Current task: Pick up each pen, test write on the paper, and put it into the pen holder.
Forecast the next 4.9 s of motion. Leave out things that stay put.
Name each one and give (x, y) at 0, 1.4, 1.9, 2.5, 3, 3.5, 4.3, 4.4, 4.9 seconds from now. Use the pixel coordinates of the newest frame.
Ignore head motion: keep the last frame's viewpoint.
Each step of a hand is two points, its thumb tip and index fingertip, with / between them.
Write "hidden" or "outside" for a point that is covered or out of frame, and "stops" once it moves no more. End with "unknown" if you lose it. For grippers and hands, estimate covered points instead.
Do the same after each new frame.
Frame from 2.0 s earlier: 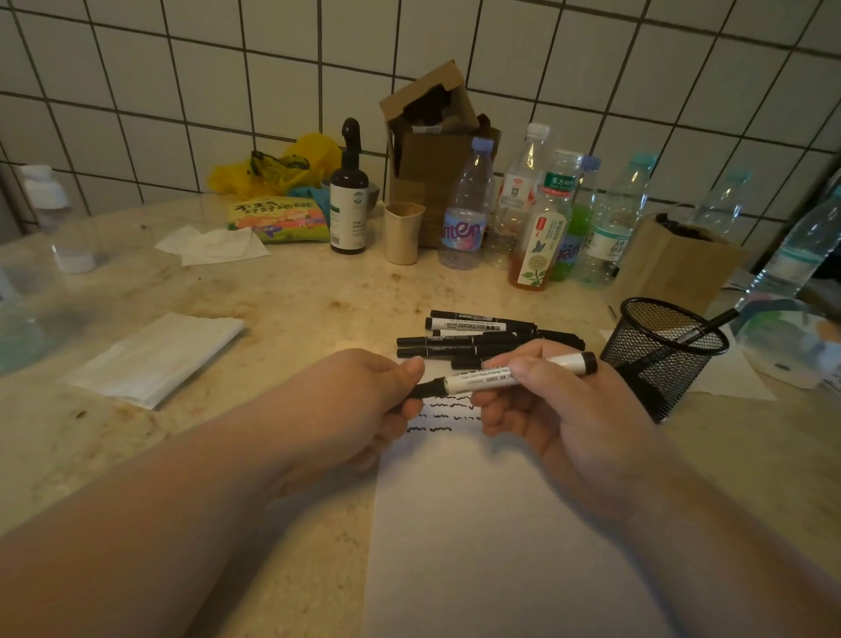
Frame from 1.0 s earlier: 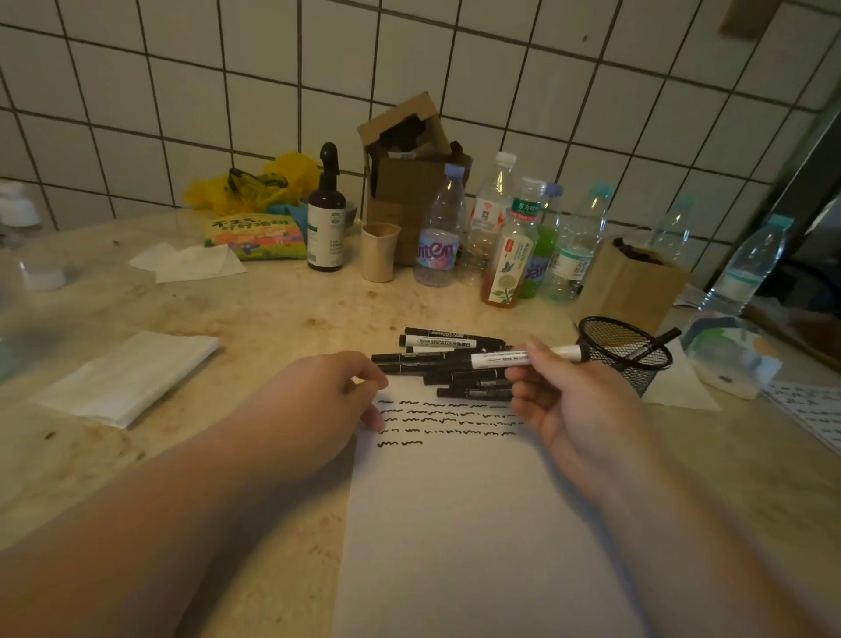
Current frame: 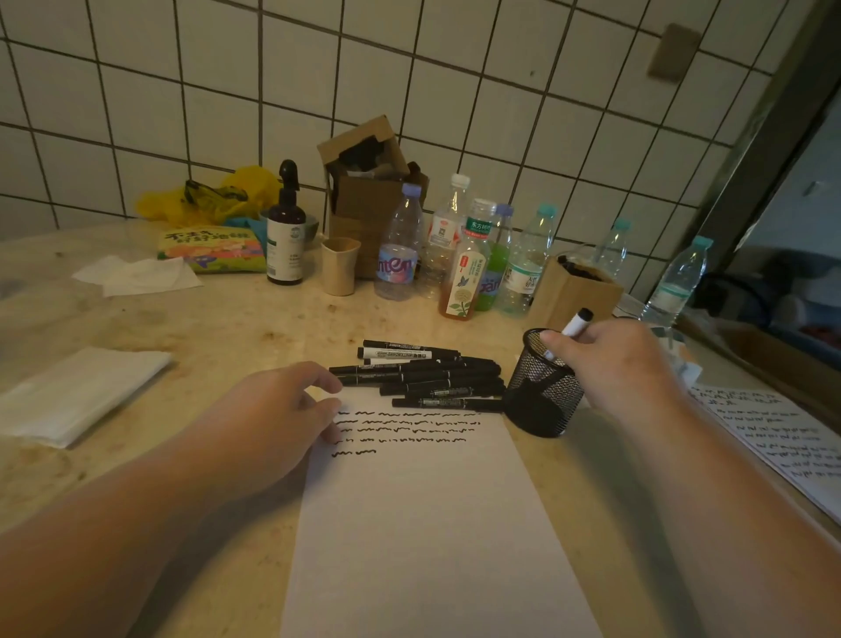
white marker with black cap: (562, 339) (540, 353) stops
black marker pen: (448, 404) (425, 401) (421, 382) (416, 408) (452, 397) (450, 410) (447, 416) (450, 414) (456, 407)
left hand: (337, 392)/(341, 389) (345, 396)/(349, 394) (364, 407)/(369, 414) (380, 430)/(375, 424) (351, 419)/(356, 438) (336, 404)/(341, 405) (343, 412)/(344, 409) stops
right hand: (542, 328)/(556, 358) (444, 405)/(434, 400) (413, 382)/(409, 379) (404, 395)/(384, 411) (439, 387)/(427, 399) (432, 395)/(419, 415) (430, 412)/(418, 428) (432, 412)/(420, 427) (437, 400)/(426, 414)

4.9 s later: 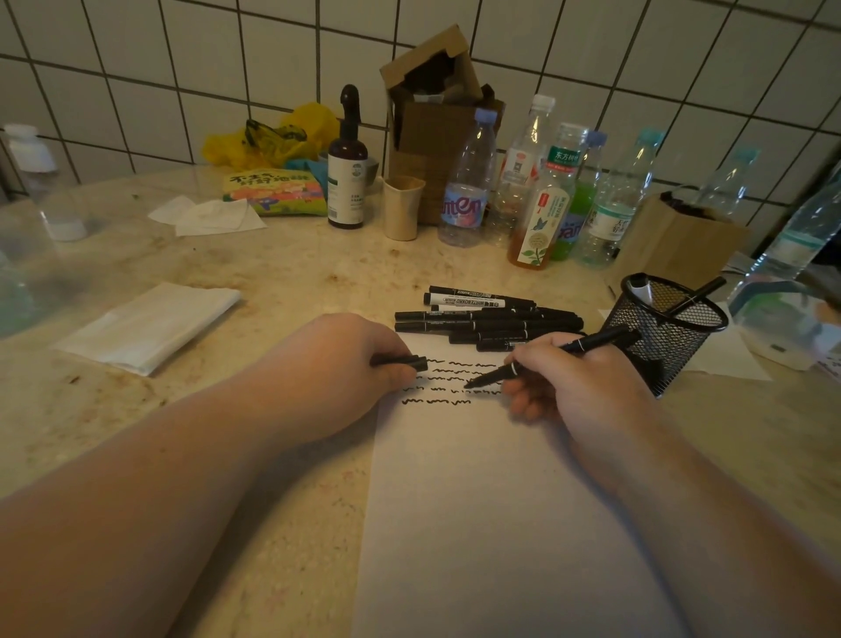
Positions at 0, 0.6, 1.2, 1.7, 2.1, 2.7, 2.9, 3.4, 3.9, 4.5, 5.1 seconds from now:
black marker pen: (549, 357) (542, 342) (509, 341) (501, 355) (513, 335) (608, 286) (710, 258) (714, 279) (670, 305) hidden hidden
black marker pen: hidden hidden hidden hidden hidden hidden hidden hidden (505, 337) (505, 337) (480, 333)
left hand: (415, 359)/(416, 355) (432, 354)/(440, 355) (424, 326)/(424, 372) (420, 356)/(423, 385) (428, 327)/(428, 369) (422, 344)/(431, 362) (421, 346)/(430, 368) (415, 346)/(424, 359) (417, 342)/(422, 352) (418, 347)/(422, 352) (423, 346)/(425, 352)
right hand: (518, 350)/(505, 365) (514, 334)/(502, 335) (529, 323)/(497, 330) (521, 339)/(493, 347) (523, 340)/(502, 326) (613, 273)/(600, 279) (719, 244)/(704, 251) (715, 257)/(710, 277) (672, 276)/(679, 301) (534, 334)/(520, 319) (520, 335)/(519, 322)

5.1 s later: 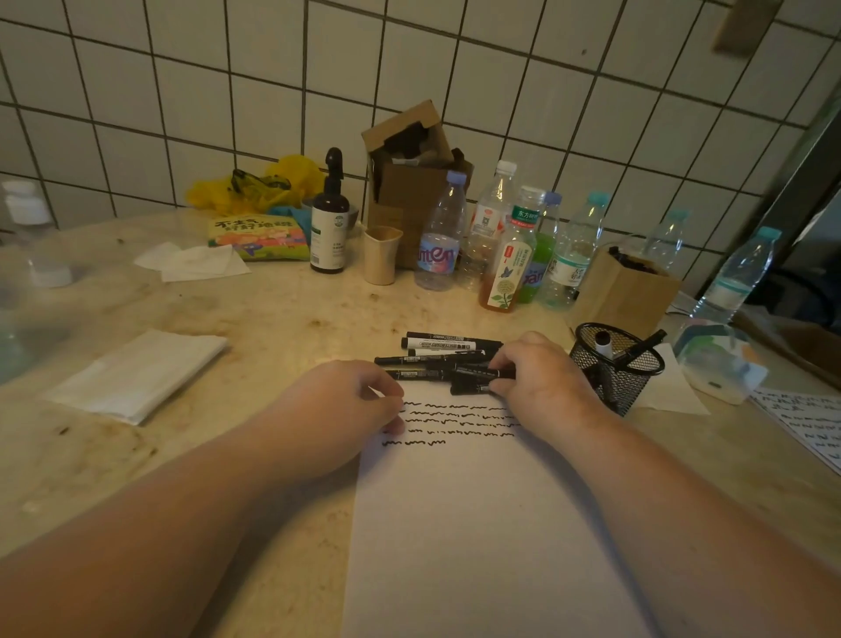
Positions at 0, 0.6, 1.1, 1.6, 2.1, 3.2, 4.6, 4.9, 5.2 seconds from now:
black marker pen: (453, 375) (495, 394) (494, 388) (495, 399) (534, 381) (516, 403) (519, 386) (504, 393) (487, 395)
left hand: (401, 391)/(403, 396) (409, 404)/(412, 412) (441, 426)/(438, 425) (431, 431)/(426, 459) (402, 399)/(405, 411) (396, 400)/(391, 410) (414, 409)/(415, 401) (419, 413)/(427, 411) (416, 382)/(414, 414)
right hand: (489, 377)/(488, 364) (474, 400)/(464, 407) (479, 395)/(447, 405) (471, 396)/(450, 411) (517, 368)/(494, 381) (490, 401)/(479, 418) (500, 386)/(482, 384) (489, 400)/(472, 393) (520, 382)/(471, 388)

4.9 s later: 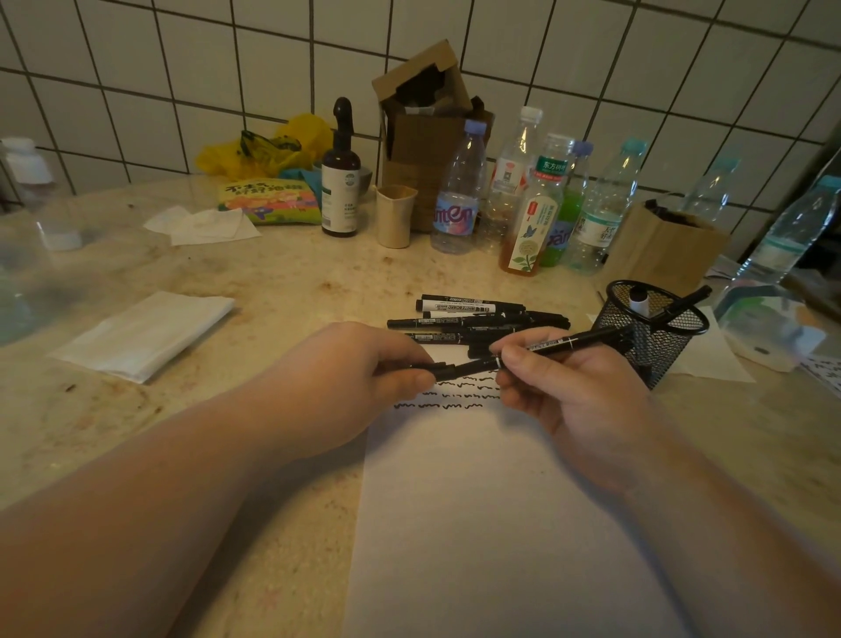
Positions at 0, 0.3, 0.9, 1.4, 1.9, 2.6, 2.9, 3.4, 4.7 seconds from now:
black marker pen: (526, 353) (507, 353) (492, 358) (493, 360) (540, 331) (713, 258) (708, 266) (666, 291) (637, 297)
left hand: (433, 373)/(441, 372) (428, 340)/(427, 375) (423, 366)/(428, 399) (428, 368)/(433, 405) (428, 351)/(425, 387) (427, 363)/(423, 395) (426, 363)/(423, 393) stops
right hand: (510, 358)/(490, 351) (544, 338)/(489, 345) (517, 341)/(483, 349) (520, 341)/(486, 349) (549, 310)/(533, 317) (720, 227)/(687, 266) (710, 235)/(692, 275) (661, 267)/(652, 266) (509, 353)/(502, 346)

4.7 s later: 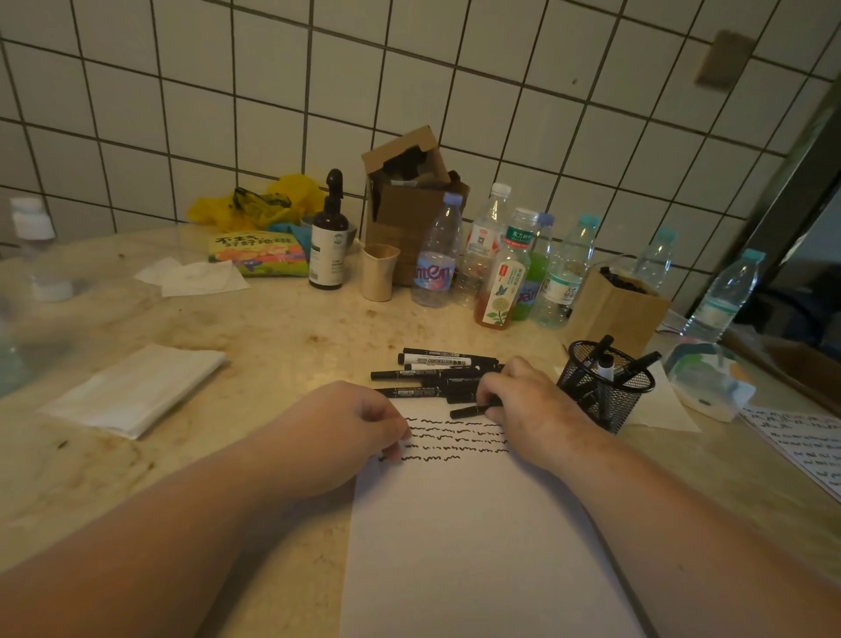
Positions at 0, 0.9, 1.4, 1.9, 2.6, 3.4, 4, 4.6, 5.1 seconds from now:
black marker pen: (493, 406) (505, 413) (507, 423) (505, 440) (532, 416) (532, 433) (542, 431) (526, 418) (517, 416)
left hand: (406, 417)/(409, 441) (432, 414)/(427, 432) (442, 446)/(444, 440) (438, 459)/(436, 477) (411, 419)/(404, 437) (398, 417)/(383, 442) (398, 417)/(383, 442) (407, 420)/(406, 425) (404, 421)/(409, 423)
right hand: (484, 406)/(477, 399) (522, 405)/(501, 393) (495, 407)/(470, 420) (496, 430)/(480, 445) (523, 396)/(506, 408) (506, 420)/(500, 435) (519, 421)/(510, 431) (523, 396)/(501, 411) (521, 402)/(503, 408)

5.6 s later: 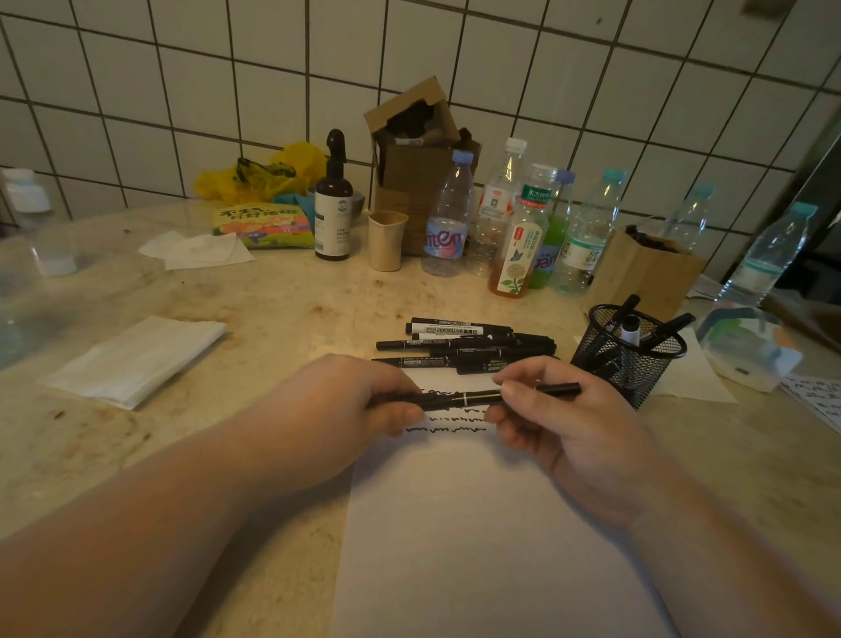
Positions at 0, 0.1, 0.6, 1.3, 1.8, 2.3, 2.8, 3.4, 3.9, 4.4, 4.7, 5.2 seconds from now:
black marker pen: (486, 397) (483, 400) (489, 399) (590, 332) (716, 281) (654, 298) hidden hidden hidden hidden hidden hidden
black marker pen: (505, 366) (505, 366) (505, 366) (505, 366) (505, 366) (505, 366) (505, 366) (505, 366) (513, 346) (517, 386) (517, 383) (524, 406)
left hand: (422, 403)/(424, 408) (424, 404)/(416, 419) (436, 404)/(414, 419) (420, 393)/(420, 403) (404, 386)/(387, 413) (408, 385)/(389, 418) (412, 389)/(395, 418) (411, 385)/(404, 396) (409, 385)/(405, 397) (414, 393)/(409, 411) (446, 408)/(439, 413) (463, 433)/(439, 454)
right hand: (507, 391)/(489, 384) (503, 394)/(488, 390) (506, 392)/(494, 390) (604, 323)/(585, 319) (726, 260)/(710, 260) (632, 291)/(640, 308) (630, 273)/(630, 261) (489, 365)/(486, 355) (498, 340)/(492, 336) (530, 368)/(514, 363) (515, 375)/(501, 370) (502, 390)/(489, 414)

